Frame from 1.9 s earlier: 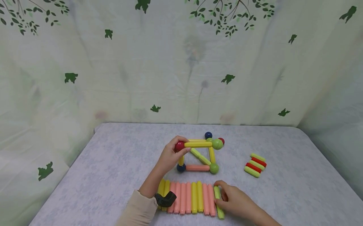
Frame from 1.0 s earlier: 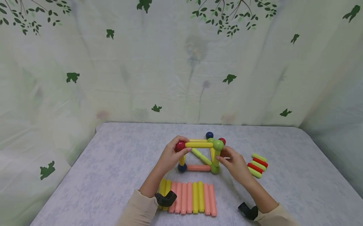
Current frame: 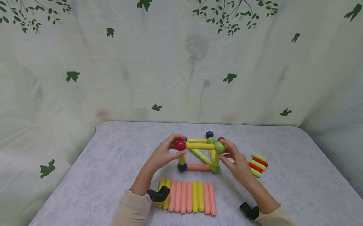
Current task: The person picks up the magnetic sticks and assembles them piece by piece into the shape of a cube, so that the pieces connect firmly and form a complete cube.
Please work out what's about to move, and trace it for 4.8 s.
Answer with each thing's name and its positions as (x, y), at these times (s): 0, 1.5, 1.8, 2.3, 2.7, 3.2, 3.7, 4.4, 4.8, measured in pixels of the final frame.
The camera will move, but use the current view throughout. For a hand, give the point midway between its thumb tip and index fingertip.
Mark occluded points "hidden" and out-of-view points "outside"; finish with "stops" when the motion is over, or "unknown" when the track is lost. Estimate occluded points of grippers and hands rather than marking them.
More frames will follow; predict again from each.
long yellow magnetic stick: (161, 191) (161, 177) (173, 167) (184, 166) (194, 165) (197, 165) (195, 156) (196, 156) (191, 150)
short green magnetic stick: (255, 173) (240, 168) (220, 170) (208, 167) (210, 167) (210, 166) (208, 162) (209, 163) (203, 161)
left hand: (180, 145) (160, 168) (165, 164) (176, 164) (185, 164) (185, 158) (180, 146) (181, 148) (177, 137)
right hand: (215, 149) (230, 167) (212, 170) (199, 168) (198, 167) (194, 166) (193, 160) (211, 143) (205, 147)

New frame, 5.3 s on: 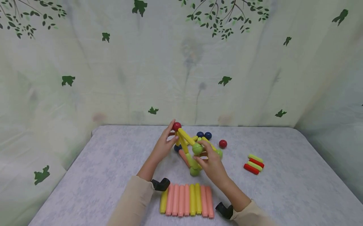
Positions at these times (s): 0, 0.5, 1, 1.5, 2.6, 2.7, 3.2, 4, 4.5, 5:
long green magnetic stick: (196, 162) (192, 161) (190, 160) (188, 160) (184, 159) (184, 159) (184, 159) hidden hidden hidden
long pink magnetic stick: (210, 202) (210, 202) (210, 202) (210, 202) (210, 202) (213, 202) (212, 164) (201, 146) stops
left hand: (171, 128) (174, 130) (188, 146) (185, 145) (181, 145) (181, 145) unknown
right hand: (189, 150) (202, 147) (209, 160) (210, 166) (201, 193) (202, 196) (203, 165) (196, 147) (207, 139) (215, 143)

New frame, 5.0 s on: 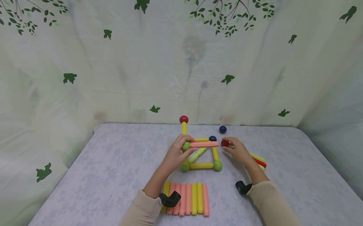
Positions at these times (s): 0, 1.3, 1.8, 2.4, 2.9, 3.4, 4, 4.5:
long pink magnetic stick: (206, 200) (206, 200) (206, 200) (205, 200) (218, 174) (221, 155) stops
left hand: (191, 146) (190, 146) (190, 146) (190, 145) (190, 146) (190, 146) (181, 142) (166, 181)
right hand: (217, 143) (218, 139) (221, 151) (196, 192) (208, 168) (214, 154) (226, 154) (242, 167)

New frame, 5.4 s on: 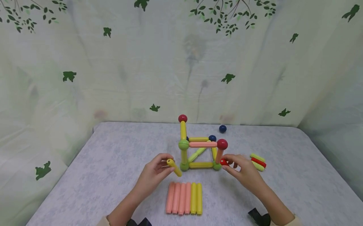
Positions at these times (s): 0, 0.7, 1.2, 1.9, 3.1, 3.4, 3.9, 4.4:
long pink magnetic stick: (203, 144) (203, 144) (203, 144) (203, 144) (205, 144) (205, 144) (203, 144) (193, 138)
red magnetic ball: (222, 144) (222, 144) (222, 144) (222, 144) (222, 144) (222, 144) (223, 143) (209, 147)
long pink magnetic stick: (219, 156) (219, 156) (219, 156) (219, 156) (219, 156) (219, 156) (220, 156) (206, 160)
long yellow magnetic stick: (174, 168) (197, 161) (198, 161) (201, 162) (199, 153) (199, 153) (198, 152) (188, 146)
short red magnetic stick: (225, 163) (211, 163) (211, 162) (212, 162) (210, 159) (213, 160) (212, 160) (199, 159)
left hand: (169, 163) (190, 159) (196, 159) (200, 161) (185, 146) (185, 146) (185, 145) (174, 133)
right hand: (216, 163) (201, 165) (201, 163) (198, 163) (198, 157) (210, 149) (214, 145) (201, 149)

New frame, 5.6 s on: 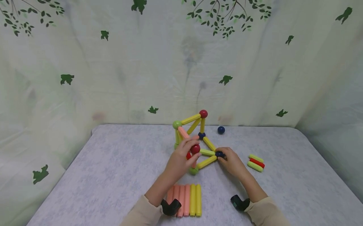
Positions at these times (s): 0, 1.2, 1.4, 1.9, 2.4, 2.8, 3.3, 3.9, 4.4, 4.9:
long pink magnetic stick: (184, 134) (179, 128) stops
red magnetic ball: (195, 148) (178, 143) stops
long yellow magnetic stick: (199, 200) (199, 201) (201, 204) (203, 158) (197, 145) stops
dark blue magnetic ball: (221, 130) (221, 130) (221, 130) (221, 130) (221, 130) (221, 130) (221, 130) (221, 131) (225, 129) (218, 141)
left hand: (195, 148) (176, 143) (176, 143) (176, 143) (177, 143) (184, 144) stops
right hand: (211, 154) (194, 199) (197, 201) (197, 161) (192, 146) (192, 145) (216, 130) (214, 131) (217, 127) (211, 139)

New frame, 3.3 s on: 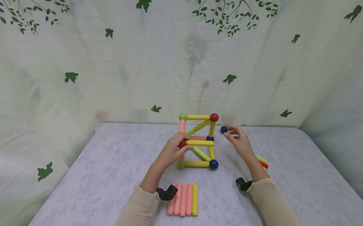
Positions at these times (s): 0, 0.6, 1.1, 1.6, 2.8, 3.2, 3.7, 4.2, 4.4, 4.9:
dark blue magnetic ball: (224, 130) (224, 130) (229, 129) (222, 140) (219, 142) stops
long yellow magnetic stick: (195, 200) (195, 200) (195, 200) (195, 200) (196, 199) (203, 202) (217, 163) (215, 155) stops
left hand: (187, 144) (188, 144) (187, 144) (188, 143) (187, 143) (187, 143) (187, 143) (188, 142) (187, 140) (169, 152)
right hand: (220, 130) (217, 130) (221, 127) (215, 139) (189, 190) (190, 195) (209, 158) (209, 152) (209, 152) (235, 156)

